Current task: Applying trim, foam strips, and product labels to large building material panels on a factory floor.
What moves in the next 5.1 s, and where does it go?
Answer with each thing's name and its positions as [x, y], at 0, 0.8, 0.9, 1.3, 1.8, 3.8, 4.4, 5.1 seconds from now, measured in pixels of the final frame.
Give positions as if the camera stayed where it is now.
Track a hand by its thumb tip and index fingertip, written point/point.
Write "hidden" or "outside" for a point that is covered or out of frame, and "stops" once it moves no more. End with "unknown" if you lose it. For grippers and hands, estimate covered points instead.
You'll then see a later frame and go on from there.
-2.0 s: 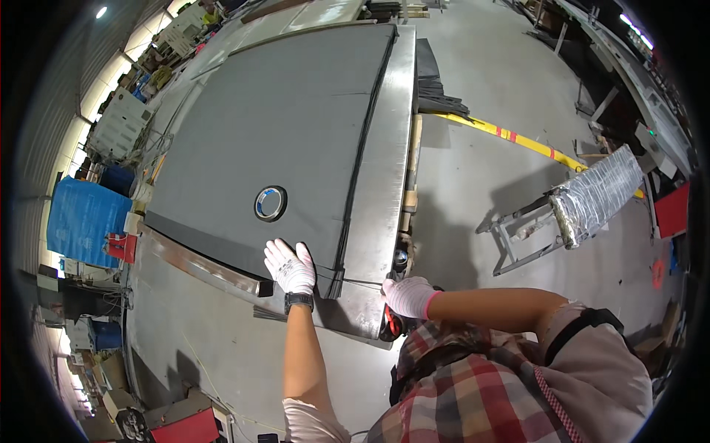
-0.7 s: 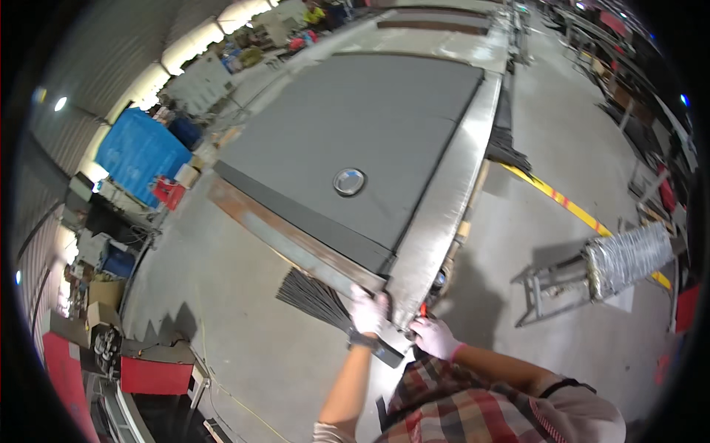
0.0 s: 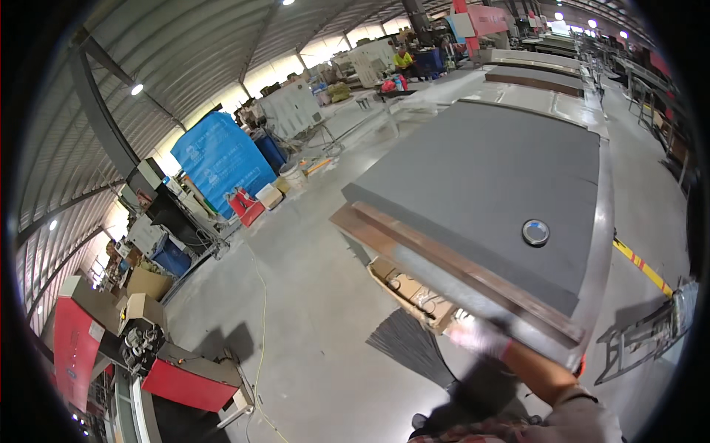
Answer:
long rusty metal bar: hidden hidden hidden hidden hidden [382, 162] [403, 173] [411, 171]
left hand: outside [286, 363]/[290, 370] [284, 346]/[288, 353] [280, 299]/[280, 305] [305, 247]/[306, 249] [412, 143]/[413, 151] [441, 124]/[446, 129] [461, 117]/[465, 111]
right hand: [456, 337]/[453, 333] [343, 264]/[346, 261] [315, 270]/[318, 270] [297, 259]/[301, 259] [370, 230]/[375, 236] unknown

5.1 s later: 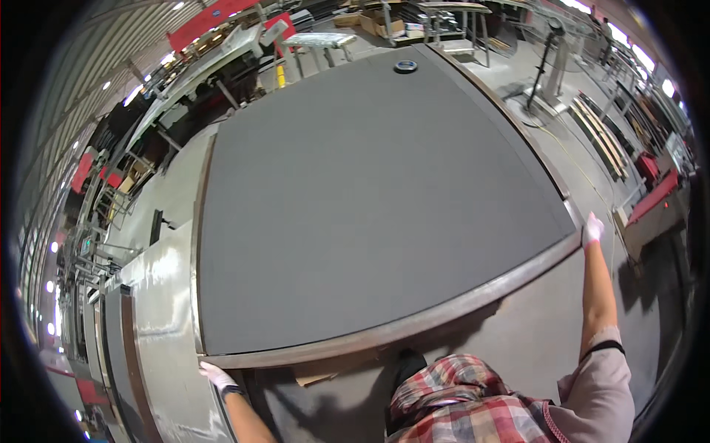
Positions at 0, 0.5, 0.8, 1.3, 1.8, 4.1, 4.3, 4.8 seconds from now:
long rusty metal bar: [410, 327] [427, 340] [444, 345] [426, 340] [391, 341] [514, 316] hidden hidden
large gray foam sheet stack: [366, 199] [366, 199] [386, 212] [388, 213] [361, 206] [330, 123] stops
left hand: [218, 369]/[202, 364] [195, 355]/[195, 356] [204, 361]/[203, 362] [202, 364]/[202, 362] [198, 358]/[205, 357] [504, 310]/[502, 315] [578, 333]/[579, 328] [611, 231]/[606, 230]
right hand: [589, 211]/[588, 221] [596, 236]/[593, 244] [598, 248]/[593, 253] [596, 243]/[590, 248] [604, 228]/[599, 229] [537, 343]/[532, 339] [607, 317]/[599, 316] [617, 232]/[613, 232]

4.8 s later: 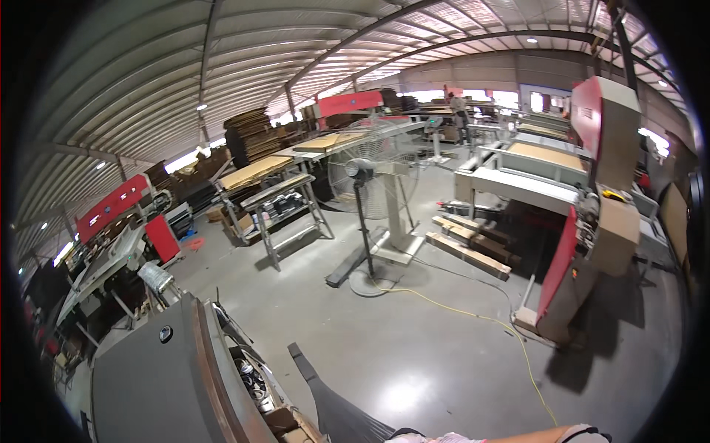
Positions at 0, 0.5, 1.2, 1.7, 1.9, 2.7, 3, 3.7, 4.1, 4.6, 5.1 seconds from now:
stack of paper labels: hidden hidden hidden [253, 260] [234, 259] [180, 276] [176, 279] [166, 300] [168, 315] [164, 319] [159, 322]
left hand: outside [376, 353]/[373, 351] [271, 274]/[275, 277] [248, 259]/[242, 261] [233, 259]/[231, 263] [207, 280]/[199, 287] [172, 280]/[174, 289] [165, 302]/[167, 306] [181, 337]/[178, 338] [162, 319]/[161, 328] [158, 326]/[160, 338]
right hand: outside [374, 352]/[373, 353] [300, 298]/[294, 300] [257, 259]/[257, 266] [239, 258]/[239, 264] [175, 274]/[175, 282] [172, 276]/[172, 289] [164, 300]/[168, 308] [163, 315]/[166, 322] [161, 323]/[165, 329] [154, 323]/[158, 329]

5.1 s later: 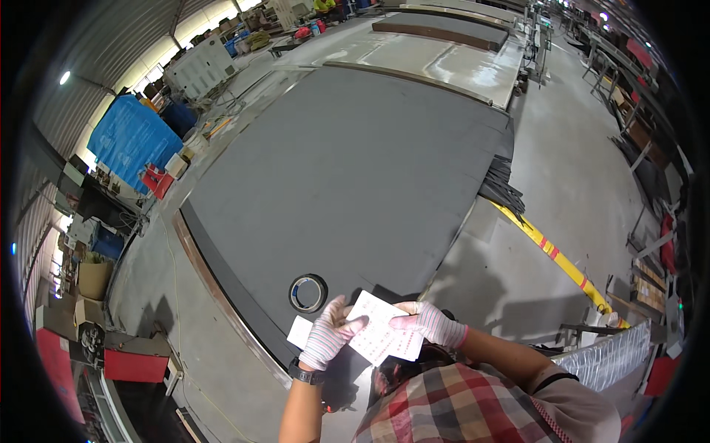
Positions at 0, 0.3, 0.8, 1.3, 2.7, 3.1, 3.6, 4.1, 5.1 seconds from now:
stack of paper labels: [387, 330] [418, 302] [428, 295] [460, 269] [472, 201] [480, 187] [487, 179] [486, 178] [497, 166]
white label with red print: hidden hidden hidden hidden hidden hidden hidden [439, 180] [423, 170]
left hand: [358, 319]/[348, 300] [348, 297]/[325, 280] [406, 274]/[397, 266] [417, 247]/[397, 228] [457, 197]/[436, 188] [457, 180]/[445, 177] [474, 185]/[467, 170] [421, 177]/[410, 186] [444, 155]/[442, 155]
right hand: [393, 320]/[383, 316] [426, 293]/[419, 295] [433, 282]/[427, 285] [464, 259]/[458, 267] [479, 192]/[466, 190] [486, 175]/[471, 177] [488, 170]/[475, 173] [491, 170]/[479, 173] [503, 159]/[492, 161]

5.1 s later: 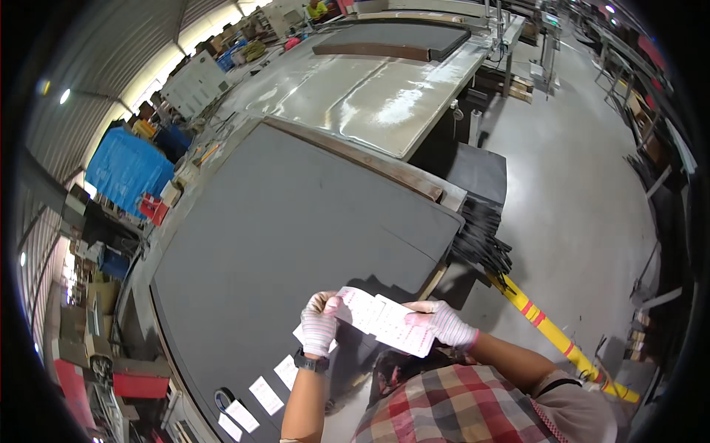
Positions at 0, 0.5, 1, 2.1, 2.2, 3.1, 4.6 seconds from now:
stack of paper labels: [399, 326] [394, 302] [395, 260] [449, 203] [454, 206] [503, 224] [431, 409]
white label with red print: [355, 307] [372, 292] stops
white label with red print: hidden hidden [357, 278] [395, 272] stops
white label with red print: hidden hidden hidden hidden hidden [412, 255] [421, 225]
left hand: [336, 298]/[337, 296] [384, 298]/[370, 285] [341, 259]/[335, 247] [371, 254]/[319, 228] [383, 238]/[333, 213] [416, 270]/[412, 267] [431, 408]/[411, 400]
right hand: [409, 318]/[400, 310] [404, 297]/[398, 287] [406, 255]/[396, 255] [464, 209]/[454, 208] [467, 211]/[458, 210] [506, 227]/[497, 225] [437, 401]/[421, 401]

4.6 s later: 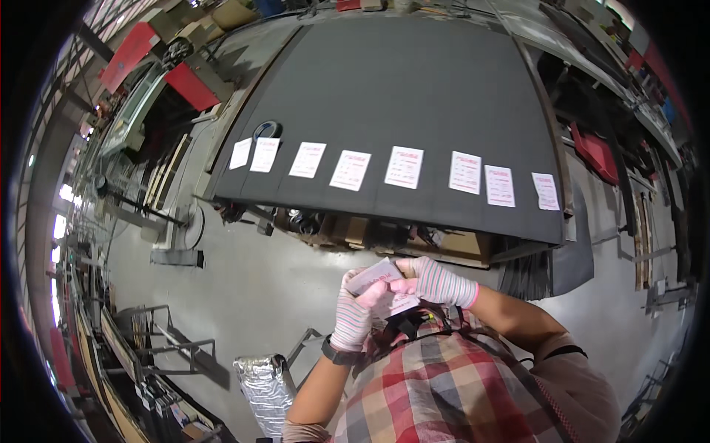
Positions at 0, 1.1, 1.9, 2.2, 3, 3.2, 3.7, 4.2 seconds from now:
black tape roll: [267, 132] [267, 132] [272, 132] [275, 113] [165, 146] [184, 227] hidden hidden
stack of paper labels: [383, 286] [276, 274] [189, 233] [189, 233] [189, 233] hidden hidden hidden
left hand: [383, 287]/[375, 267] [298, 299]/[299, 293] [180, 289]/[190, 286] [175, 270]/[184, 265] [169, 231]/[177, 225] [171, 224]/[180, 217] [179, 269]/[191, 264] [190, 335]/[203, 330]
right hand: [392, 290]/[380, 276] [304, 274]/[309, 272] [270, 146]/[277, 135] [273, 111]/[281, 113] [166, 159]/[169, 156] [186, 246]/[193, 234] [219, 339]/[223, 338] [244, 379]/[250, 377]

